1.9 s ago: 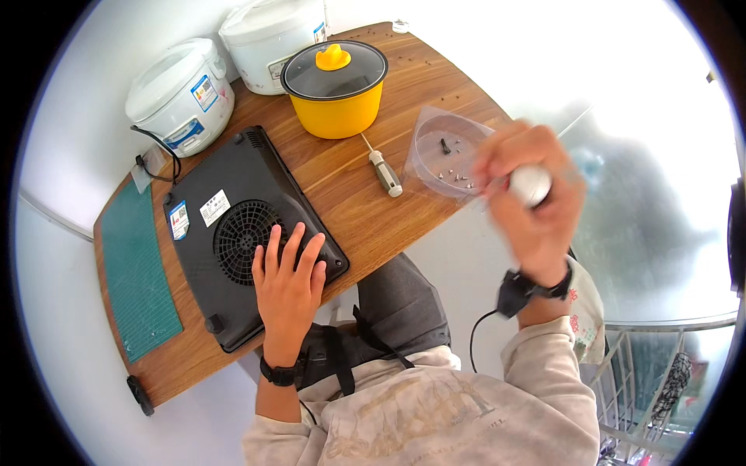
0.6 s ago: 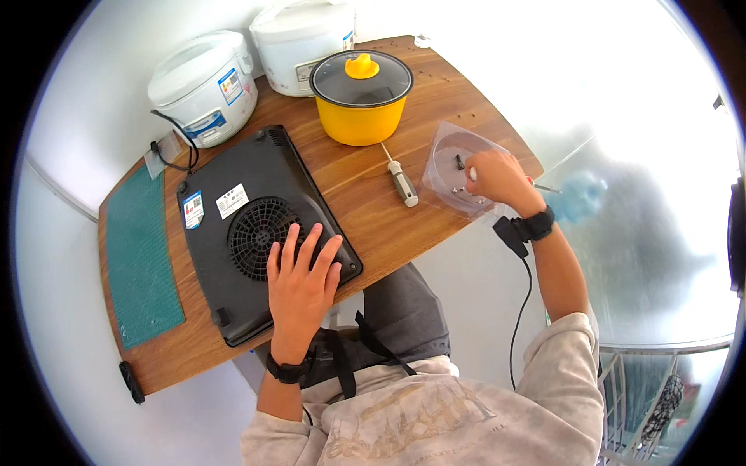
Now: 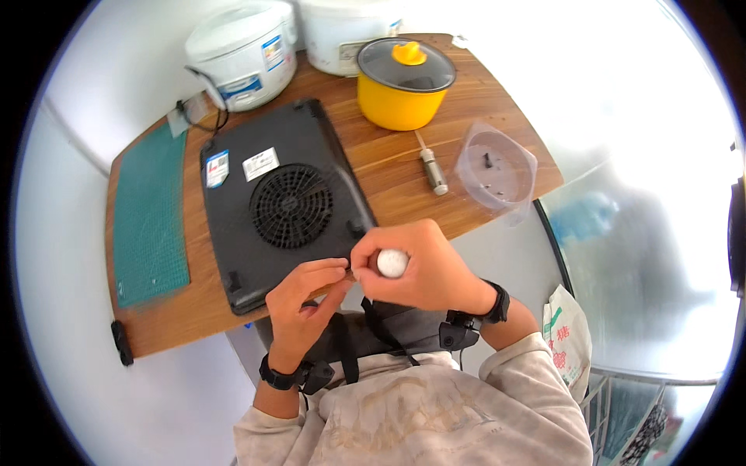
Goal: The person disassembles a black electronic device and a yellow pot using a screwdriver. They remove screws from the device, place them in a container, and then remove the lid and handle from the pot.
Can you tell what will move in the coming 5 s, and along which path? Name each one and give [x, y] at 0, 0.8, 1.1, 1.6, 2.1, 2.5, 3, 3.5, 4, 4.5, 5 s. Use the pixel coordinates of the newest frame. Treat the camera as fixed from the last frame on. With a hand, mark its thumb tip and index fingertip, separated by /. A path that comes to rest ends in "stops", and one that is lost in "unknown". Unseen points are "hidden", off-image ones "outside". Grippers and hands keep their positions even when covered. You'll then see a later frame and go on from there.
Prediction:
black induction cooktop: [283, 204] [283, 204] [283, 204] [283, 204] [283, 204] [283, 204] [283, 204] [274, 202] [259, 220] [252, 233] [252, 233]
stars-and-stripes screwdriver: [395, 264] [303, 298] [295, 309] [295, 311] [278, 306] [267, 302] [302, 259] [283, 266] [259, 308] stops
small silver screw: [349, 271] [289, 322] [288, 331] [291, 332] [260, 335] [255, 331] [238, 319] [228, 321] [231, 334] [241, 335] [242, 334]
left hand: [350, 284]/[339, 268] [289, 330]/[278, 327] [293, 338]/[280, 339] [297, 339]/[284, 340] [290, 333]/[280, 334] [283, 327]/[271, 332] [258, 324]/[228, 297] [275, 312]/[250, 289] [289, 320]/[278, 295] [274, 274]/[266, 243] [277, 276]/[270, 245]
right hand: [360, 274]/[363, 266] [313, 301]/[314, 251] [320, 314]/[341, 236] [319, 304]/[330, 237] [292, 303]/[298, 240] [281, 319]/[266, 247] [313, 269]/[325, 179] [293, 276]/[294, 194] [272, 314]/[243, 271] [276, 319]/[244, 289] [273, 317]/[242, 287]

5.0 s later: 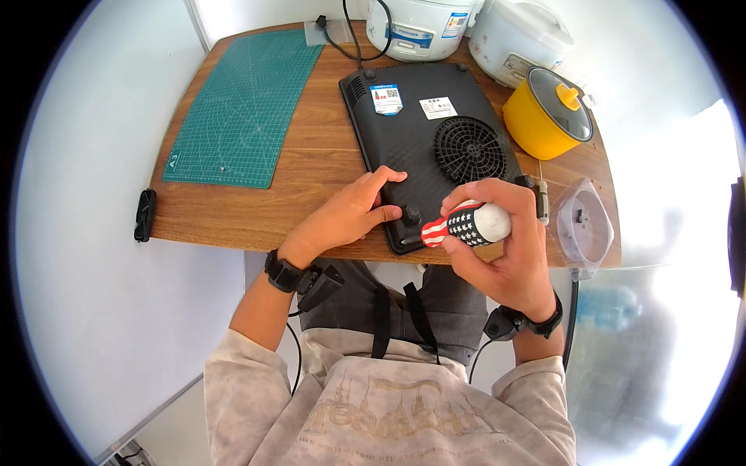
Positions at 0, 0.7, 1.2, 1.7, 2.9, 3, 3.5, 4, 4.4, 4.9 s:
stars-and-stripes screwdriver: [453, 227] [434, 222] [432, 219] [441, 230] [439, 223] [434, 226] [443, 239] [434, 233] [429, 224] [426, 238]
left hand: [400, 210]/[404, 178] [401, 215]/[400, 182] [400, 215]/[400, 183] [401, 217]/[399, 185] [419, 252]/[425, 221] [431, 252]/[438, 218] [416, 244]/[444, 219] [424, 263]/[432, 230] [429, 256]/[436, 205] [416, 256]/[433, 225]
right hand: [445, 239]/[465, 190] [441, 237]/[441, 169] [449, 228]/[434, 183] [447, 226]/[459, 203] [443, 218]/[479, 218] [447, 224]/[478, 227] [446, 249]/[474, 240] [421, 246]/[409, 229] [447, 241]/[458, 207] [436, 275]/[428, 223]

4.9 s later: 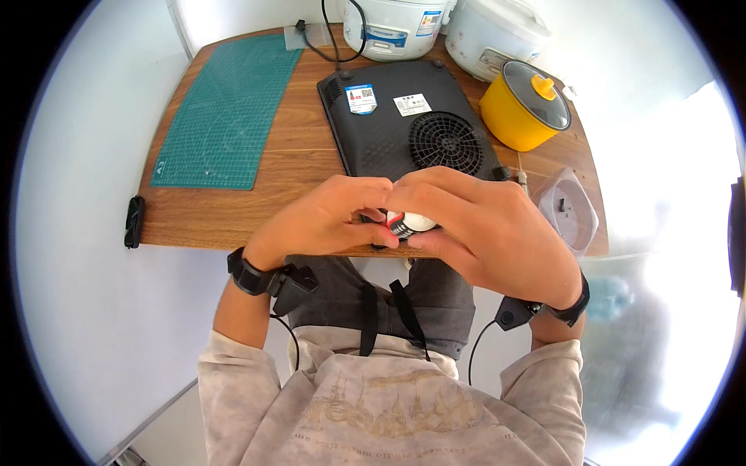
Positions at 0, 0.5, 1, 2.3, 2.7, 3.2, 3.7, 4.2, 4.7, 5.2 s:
stars-and-stripes screwdriver: [401, 223] [401, 212] [408, 214] [409, 222] [427, 226] [507, 246] [517, 258] [487, 257] stops
left hand: [393, 241]/[410, 211] [396, 135]/[402, 129] [396, 134]/[409, 114] [396, 136]/[408, 116] [398, 136]/[409, 116] [396, 135]/[406, 116] [393, 202]/[399, 192] [383, 223]/[396, 204] stops
right hand: [411, 256]/[400, 205] [404, 212]/[415, 181] [409, 239]/[415, 195] [396, 254]/[413, 203] [412, 232]/[445, 210] [517, 230]/[530, 228] [504, 251]/[507, 245] [471, 244]/[462, 229] stops

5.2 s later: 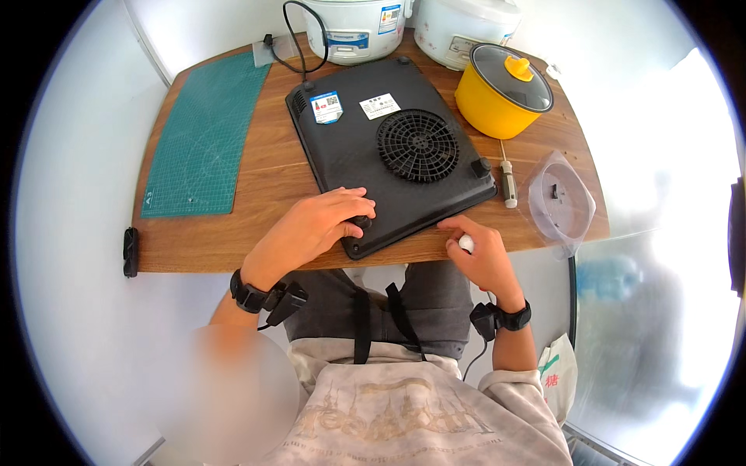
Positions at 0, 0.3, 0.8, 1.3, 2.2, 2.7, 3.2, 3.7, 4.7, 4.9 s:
black induction cooktop: [386, 149] [385, 150] [383, 151] [387, 155] [374, 167] [374, 167] [372, 171] [364, 176] [356, 164] [359, 160]
stars-and-stripes screwdriver: [470, 253] [477, 258] [504, 255] [488, 241] [464, 238] [457, 260] [457, 272] [461, 277] [495, 223] [487, 228]
left hand: [360, 233]/[366, 215] [357, 233]/[361, 217] [336, 230]/[343, 218] [304, 227]/[314, 220] [275, 263]/[298, 279] [327, 249]/[343, 262] [314, 245]/[324, 261] [279, 254]/[289, 270] [248, 199]/[254, 209] [251, 177]/[254, 187]
right hand: [453, 241]/[445, 224] [458, 240]/[456, 216] [492, 225]/[493, 200] [472, 234]/[468, 213] [447, 246]/[434, 185] [447, 265]/[430, 198] [450, 277]/[418, 217] [452, 286]/[407, 239] [476, 218]/[470, 171] [476, 229]/[472, 181]

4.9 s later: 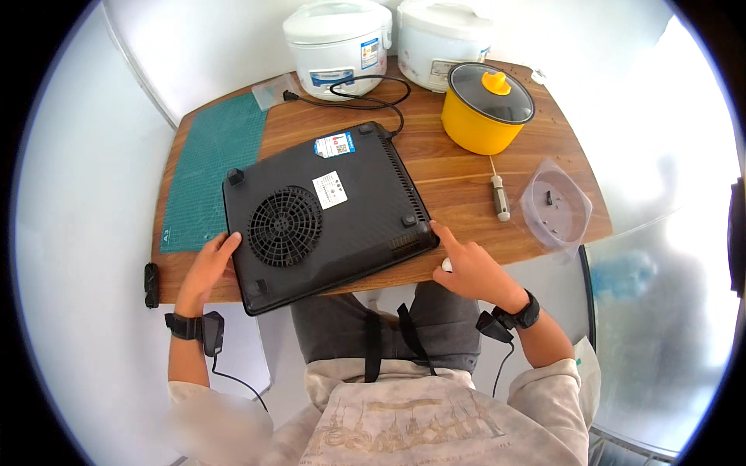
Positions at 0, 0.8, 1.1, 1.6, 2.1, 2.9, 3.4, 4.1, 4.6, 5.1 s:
black induction cooktop: [325, 212] [307, 201] stops
stars-and-stripes screwdriver: [451, 268] [524, 283] [592, 241] [587, 242] [571, 237] [447, 263] [445, 265] [448, 265] [451, 263] [465, 251]
small silver screw: hidden hidden hidden hidden hidden [408, 255] [405, 244] [405, 243] [406, 240] [391, 250]
left hand: [236, 233]/[243, 237] [224, 224]/[222, 212] [224, 224]/[221, 214] [214, 225]/[212, 216] [209, 226]/[207, 220] [240, 248]/[234, 224] [331, 250]/[331, 225] stops
right hand: [438, 271]/[436, 221] [510, 278]/[506, 271] [583, 239]/[580, 236] [565, 234]/[561, 233] [547, 233]/[548, 230] [418, 258]/[417, 252] [411, 245]/[413, 241] [409, 243]/[415, 249] [411, 240]/[425, 245] [464, 262]/[490, 222]

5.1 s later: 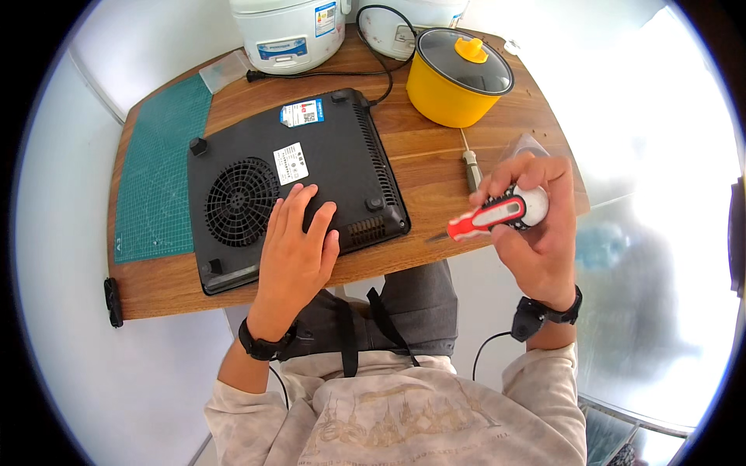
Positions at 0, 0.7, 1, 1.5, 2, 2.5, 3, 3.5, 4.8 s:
stars-and-stripes screwdriver: [491, 216] [449, 190] [449, 190] [446, 176] [435, 203] [432, 200] [414, 198] [408, 190] [421, 192]
left hand: [329, 232]/[329, 205] [328, 234]/[350, 206] [329, 234]/[350, 207] [327, 233]/[347, 207] [328, 234]/[348, 206] [327, 233]/[349, 205] [328, 232]/[344, 206] [402, 219]/[396, 199] [406, 228]/[411, 207]
right hand: [488, 229]/[516, 181] [446, 201]/[463, 154] [461, 203]/[466, 156] [439, 182]/[456, 140] [425, 212]/[423, 186] [431, 214]/[414, 170] [401, 199]/[415, 173] [405, 206]/[436, 172] [403, 197]/[459, 175]

